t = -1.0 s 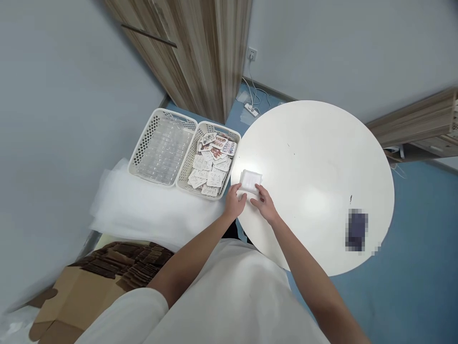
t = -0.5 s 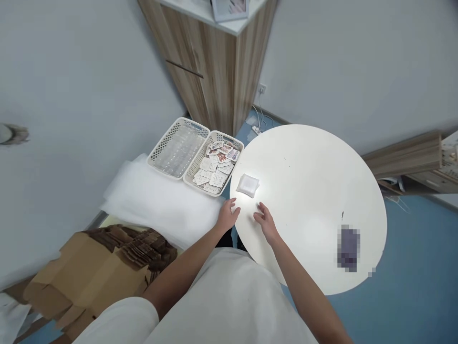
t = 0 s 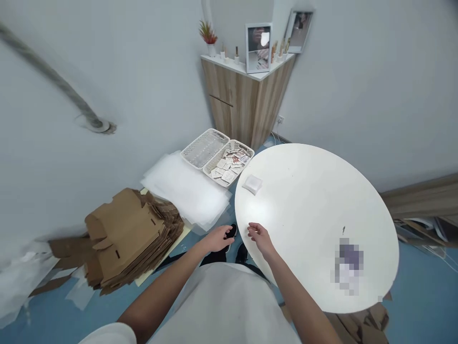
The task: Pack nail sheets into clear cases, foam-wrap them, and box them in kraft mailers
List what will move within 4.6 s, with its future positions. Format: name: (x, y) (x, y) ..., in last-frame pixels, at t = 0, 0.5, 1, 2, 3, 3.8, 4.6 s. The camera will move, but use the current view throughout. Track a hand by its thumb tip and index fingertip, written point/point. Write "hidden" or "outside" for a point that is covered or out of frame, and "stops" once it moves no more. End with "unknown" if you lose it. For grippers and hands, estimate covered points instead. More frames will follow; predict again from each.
kraft cardboard mailer box: (123, 232) (123, 232) (123, 232) (122, 232) (117, 227) (193, 199) (283, 239)
left hand: (236, 239)/(234, 228) (174, 245)/(175, 231) (118, 264)/(115, 252) (120, 259)/(128, 262) (98, 274)/(100, 262) (159, 233)/(160, 222) (251, 240)/(253, 236)
right hand: (251, 229)/(249, 225) (199, 234)/(199, 226) (158, 226)/(155, 216) (130, 265)/(137, 259) (138, 216)/(147, 203) (217, 227)/(227, 219) unknown

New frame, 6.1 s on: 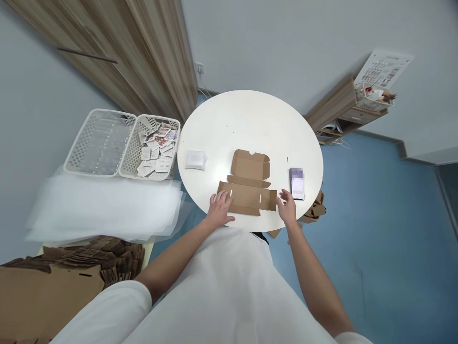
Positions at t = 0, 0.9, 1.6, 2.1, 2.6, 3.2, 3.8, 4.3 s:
kraft cardboard mailer box: (248, 185) (250, 183) (246, 194) (241, 197) (241, 199) (239, 202) (239, 200) (243, 197)
left hand: (234, 218)/(236, 199) (237, 209)/(242, 181) (228, 217)/(232, 189) (216, 205)/(214, 193) (228, 211)/(223, 199) (218, 209)/(219, 202) (225, 221)/(228, 191) (229, 219)/(230, 190)
right hand: (277, 198)/(282, 190) (269, 180)/(268, 174) (248, 218)/(251, 194) (243, 222)/(248, 197) (241, 225)/(247, 199) (240, 231)/(244, 202) (241, 226)/(245, 197) (263, 215)/(270, 207)

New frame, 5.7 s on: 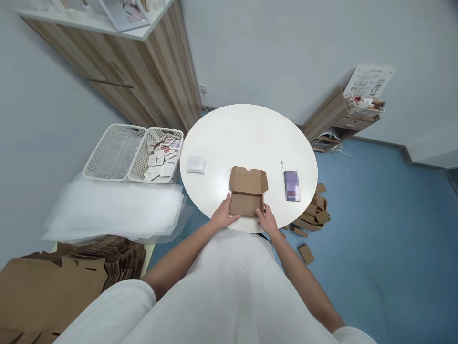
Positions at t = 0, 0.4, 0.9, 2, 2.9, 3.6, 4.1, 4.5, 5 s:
white foam-wrapped case: (196, 165) (196, 165) (196, 165) (196, 165) (206, 178) (252, 188) stops
kraft cardboard mailer box: (247, 193) (249, 192) (254, 184) (256, 179) stops
left hand: (239, 216)/(229, 195) (238, 213)/(233, 203) (242, 209)/(235, 196) (191, 175)/(187, 169) (198, 181)/(198, 178) (246, 191)/(246, 188) (248, 201)/(247, 194) (247, 182)/(240, 176) (236, 162)/(242, 167)
right hand: (258, 210)/(262, 204) (264, 211)/(263, 205) (268, 208)/(268, 197) (215, 181)/(219, 177) (210, 180)/(213, 180) (260, 195)/(257, 191) (257, 201)/(255, 193) (270, 184)/(271, 179) (283, 171)/(269, 172)

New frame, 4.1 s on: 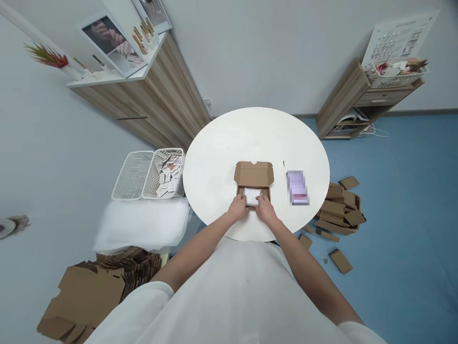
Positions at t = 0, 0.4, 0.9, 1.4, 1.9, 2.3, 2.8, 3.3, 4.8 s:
kraft cardboard mailer box: (253, 184) (253, 186) (254, 184) (255, 198) (254, 205) (255, 205) (253, 206) (252, 202) (250, 203)
left hand: (247, 209)/(246, 201) (242, 190)/(236, 183) (226, 171)/(237, 174) (224, 186)/(240, 188) (246, 214)/(243, 207) (244, 219)/(240, 205) (242, 227)/(238, 206) (235, 205)/(234, 194) (233, 204)/(235, 199)
right hand: (257, 207)/(255, 199) (267, 189)/(269, 183) (280, 173)/(267, 176) (284, 187)/(271, 186) (269, 216)/(270, 205) (268, 224)/(272, 207) (265, 226)/(268, 209) (273, 205)/(270, 195) (269, 204)/(267, 198)

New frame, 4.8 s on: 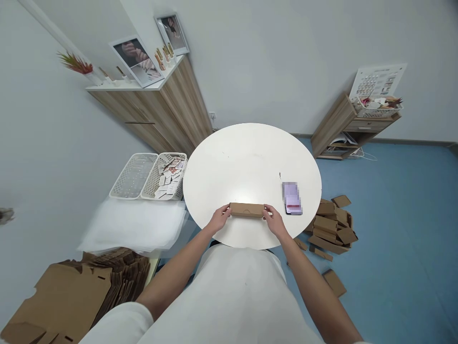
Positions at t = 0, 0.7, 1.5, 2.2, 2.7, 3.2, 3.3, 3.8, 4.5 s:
kraft cardboard mailer box: (247, 210) (246, 214) (240, 221) (249, 230) (297, 243) (346, 246) (357, 239) (361, 218) hidden
left hand: (231, 209)/(233, 205) (230, 222)/(231, 214) (225, 224)/(221, 216) (236, 225)/(233, 218) (293, 233)/(285, 223) (353, 238)/(336, 227) (364, 236)/(346, 224) (346, 258)/(338, 245) (246, 229)/(246, 223)
right hand: (265, 211)/(263, 206) (261, 227)/(261, 218) (245, 238)/(254, 223) (257, 237)/(265, 230) (317, 248)/(322, 242) (369, 255)/(372, 256) (379, 253)/(384, 254) (361, 261)/(371, 266) (272, 230)/(274, 221)

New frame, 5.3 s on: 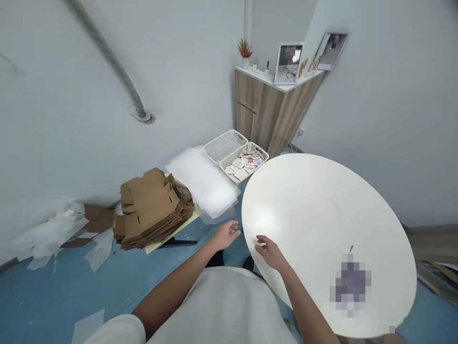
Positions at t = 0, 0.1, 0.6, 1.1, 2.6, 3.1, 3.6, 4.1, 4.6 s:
nail sheet card: hidden hidden hidden hidden (236, 160) (226, 168) (223, 192) (257, 238) (295, 262)
left hand: (240, 232)/(238, 225) (234, 225)/(232, 219) (209, 205)/(212, 198) (218, 184)/(220, 180) (233, 162)/(236, 159) (223, 170)/(221, 165) (216, 193)/(216, 188) (250, 238)/(254, 229) (286, 258)/(286, 259)
right hand: (257, 245)/(256, 237) (252, 238)/(251, 230) (225, 210)/(228, 204) (230, 187)/(232, 185) (236, 166)/(238, 163) (230, 173)/(231, 172) (227, 202)/(230, 200) (260, 239)/(266, 228) (301, 262)/(302, 252)

